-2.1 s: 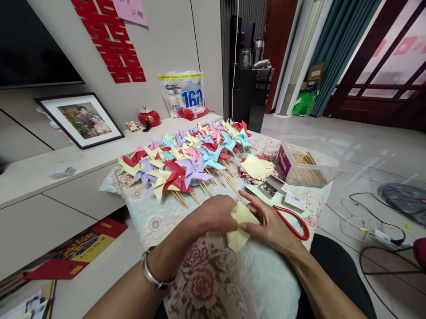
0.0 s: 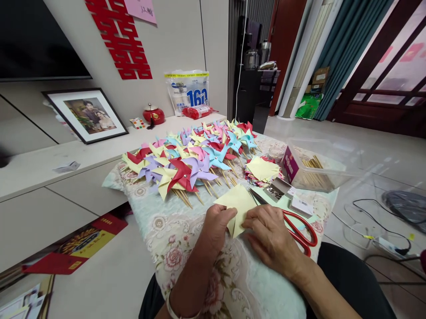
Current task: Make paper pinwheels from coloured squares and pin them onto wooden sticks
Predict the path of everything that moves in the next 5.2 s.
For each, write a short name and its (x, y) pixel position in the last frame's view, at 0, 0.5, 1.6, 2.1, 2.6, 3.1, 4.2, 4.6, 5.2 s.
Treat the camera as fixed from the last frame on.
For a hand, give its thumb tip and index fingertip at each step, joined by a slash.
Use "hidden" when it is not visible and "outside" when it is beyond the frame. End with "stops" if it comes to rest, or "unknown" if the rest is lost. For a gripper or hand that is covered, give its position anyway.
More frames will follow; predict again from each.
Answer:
pale yellow paper pinwheel: (238, 207) (239, 207) (241, 206) (242, 205) (242, 206) (243, 219) (251, 234) (254, 218) (250, 219)
left hand: (241, 211)/(241, 212) (243, 213)/(241, 217) (244, 217)/(246, 218) (244, 217)/(243, 222) (244, 218)/(243, 222) (237, 225)/(241, 225) (242, 233)/(243, 232) (242, 203)/(242, 206) (253, 219)/(255, 218)
right hand: (252, 231)/(243, 230) (248, 228)/(244, 233) (250, 216)/(250, 225) (250, 216)/(251, 225) (251, 217)/(250, 225) (262, 209)/(261, 186) (252, 235)/(243, 196) (258, 217)/(258, 185) (253, 217)/(254, 189)

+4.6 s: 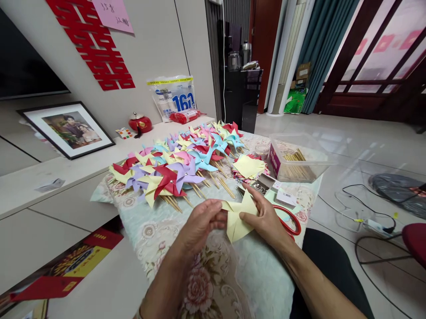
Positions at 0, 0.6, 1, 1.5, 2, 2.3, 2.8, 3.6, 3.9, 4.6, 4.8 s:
pale yellow paper pinwheel: (238, 215) (235, 216) (222, 209) (223, 208) (227, 208) (228, 209) (228, 209) (228, 210) (227, 210) (231, 233) (233, 233)
left hand: (224, 202)/(227, 205) (237, 216)/(241, 215) (224, 209)/(226, 211) (224, 210)/(223, 217) (227, 215)/(227, 219) (228, 214)/(230, 217) (228, 215)/(230, 215) (229, 217)/(230, 217) (227, 217)/(228, 218) (223, 233)/(218, 233) (226, 234)/(221, 234)
right hand: (241, 214)/(242, 182) (238, 214)/(239, 187) (239, 220)/(234, 213) (231, 226)/(225, 230) (234, 219)/(235, 226) (233, 217)/(236, 225) (235, 219)/(238, 225) (235, 218)/(238, 225) (232, 218)/(236, 227) (233, 232)/(229, 194) (234, 234)/(229, 196)

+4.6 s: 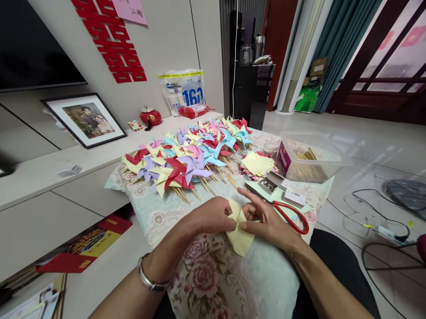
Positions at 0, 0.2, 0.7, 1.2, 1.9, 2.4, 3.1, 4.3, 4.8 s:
pale yellow paper pinwheel: (239, 226) (241, 227) (244, 222) (248, 208) (233, 204) (233, 203) (237, 204) stops
left hand: (231, 226)/(226, 225) (234, 227)/(229, 226) (239, 221)/(238, 220) (252, 210)/(253, 204) (234, 203)/(237, 202) (235, 206)/(237, 208) (239, 209)/(240, 210) stops
right hand: (241, 225)/(237, 188) (241, 228)/(237, 191) (246, 223)/(240, 187) (250, 208)/(254, 179) (249, 211)/(246, 198) (242, 221)/(239, 225) (245, 211)/(248, 220) stops

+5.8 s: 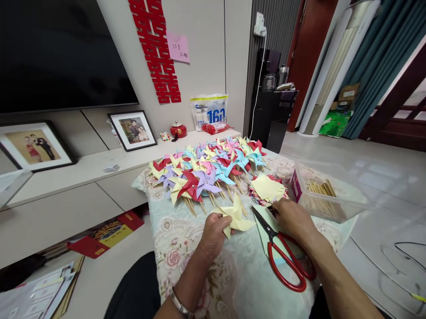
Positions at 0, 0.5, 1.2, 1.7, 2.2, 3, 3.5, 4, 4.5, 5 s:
pale yellow paper pinwheel: (235, 217) (234, 221) (244, 208) (231, 204) (229, 201) (230, 204) (232, 205) stops
left hand: (234, 217)/(234, 217) (234, 220)/(237, 220) (245, 207)/(245, 209) (232, 206)/(232, 214) (229, 206)/(224, 215) (231, 208)/(227, 216) (232, 208)/(234, 211) (233, 208)/(237, 209) (235, 210)/(238, 209) (236, 211)/(238, 209)
right hand: (281, 213)/(277, 216) (280, 210)/(277, 214) (275, 196)/(277, 204) (237, 212)/(237, 220) (227, 220)/(227, 221) (233, 214)/(231, 215) (238, 207)/(239, 206) (243, 204)/(242, 205) (244, 205)/(243, 206) (237, 210)/(240, 211)

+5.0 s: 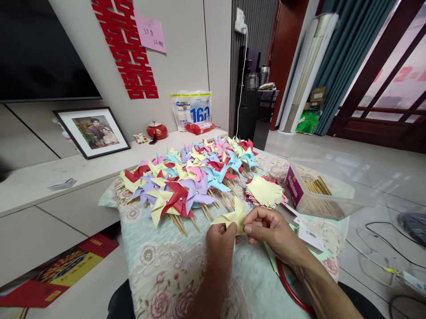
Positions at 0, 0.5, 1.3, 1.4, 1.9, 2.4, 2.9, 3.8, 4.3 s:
right hand: (243, 228)/(246, 227) (241, 229)/(246, 230) (241, 229)/(237, 230) (241, 227)/(238, 228) (242, 229)/(241, 227) (247, 221)/(248, 226) (242, 222)/(241, 228) (243, 221)/(244, 229) (243, 221)/(244, 229)

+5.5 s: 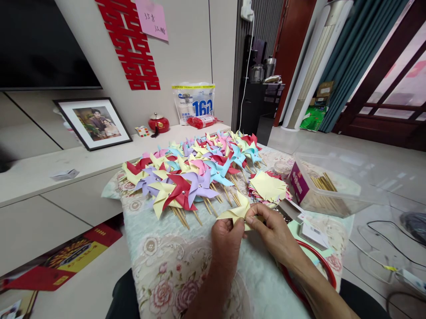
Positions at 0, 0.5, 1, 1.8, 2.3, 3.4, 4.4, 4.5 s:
right hand: (246, 216)/(249, 225) (247, 216)/(244, 195) (246, 215)/(245, 193) (247, 216)/(244, 196) (245, 216)/(243, 198) (247, 216)/(244, 202) (246, 214)/(243, 207) (246, 214)/(244, 207)

